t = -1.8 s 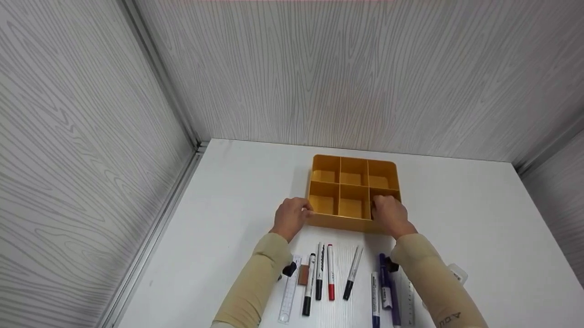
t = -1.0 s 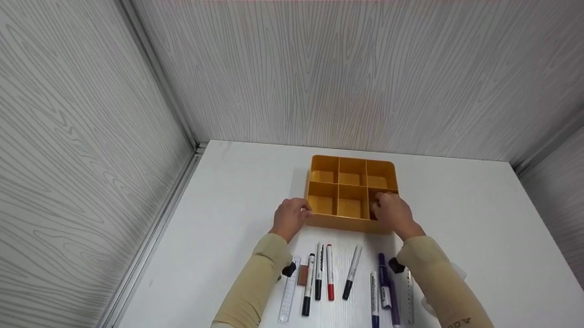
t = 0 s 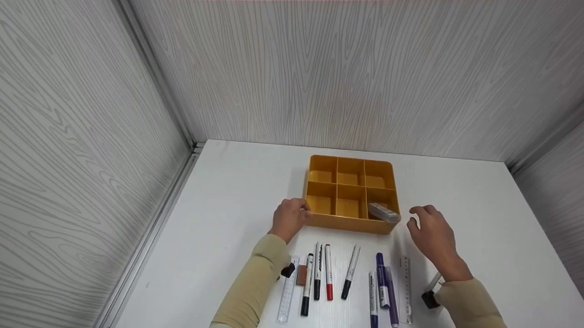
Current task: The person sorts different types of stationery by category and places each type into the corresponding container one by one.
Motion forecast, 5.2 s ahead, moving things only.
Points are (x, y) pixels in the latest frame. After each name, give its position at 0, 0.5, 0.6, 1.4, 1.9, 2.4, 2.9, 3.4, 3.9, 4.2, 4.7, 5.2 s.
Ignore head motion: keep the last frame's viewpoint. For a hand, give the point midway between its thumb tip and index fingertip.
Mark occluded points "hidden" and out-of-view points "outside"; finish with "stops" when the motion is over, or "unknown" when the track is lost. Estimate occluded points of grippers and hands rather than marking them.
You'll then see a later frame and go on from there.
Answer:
clear plastic case with white label: (436, 285) (436, 285) (436, 285) (436, 288) (438, 284) (440, 278) (440, 273) (438, 255) (426, 236) (418, 223) (398, 212) (390, 208)
right hand: (407, 211) (423, 230) (427, 234) (437, 264) (432, 271) (434, 272) (433, 271) (436, 254) (425, 237) (417, 225) (399, 215) (388, 211)

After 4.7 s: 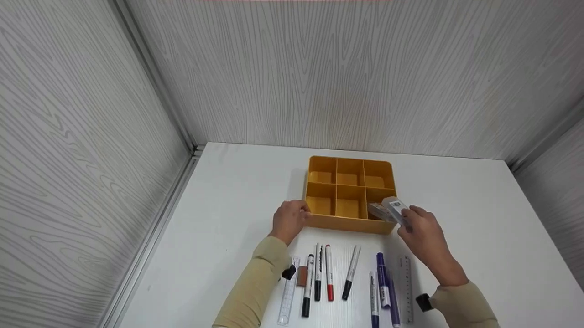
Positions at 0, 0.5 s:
right hand: (399, 214) (387, 210)

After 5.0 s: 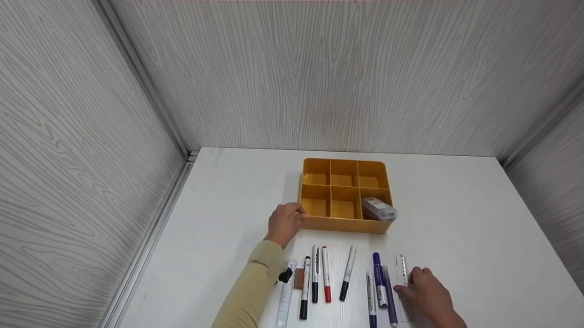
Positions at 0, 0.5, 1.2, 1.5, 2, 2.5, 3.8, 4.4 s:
transparent ruler: (402, 286) (401, 275) (403, 271) (401, 271) (402, 260) (391, 250) (351, 218) (347, 216)
right hand: (397, 282) (402, 281) (407, 278) (407, 276) (406, 265) (394, 251) (351, 218) (348, 220)

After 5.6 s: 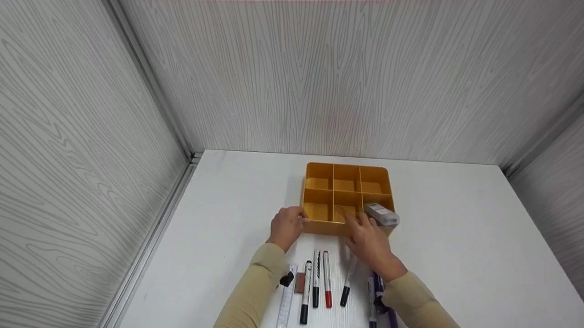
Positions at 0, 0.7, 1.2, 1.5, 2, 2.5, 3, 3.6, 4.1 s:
thick blue marker: (379, 286) (379, 286) (379, 286) (378, 280) (378, 280) (375, 279) (377, 274) (363, 258) (342, 235)
right hand: (342, 218) (366, 234) (370, 272) (370, 279) (374, 283) (373, 285) (376, 280) (364, 263) (342, 234)

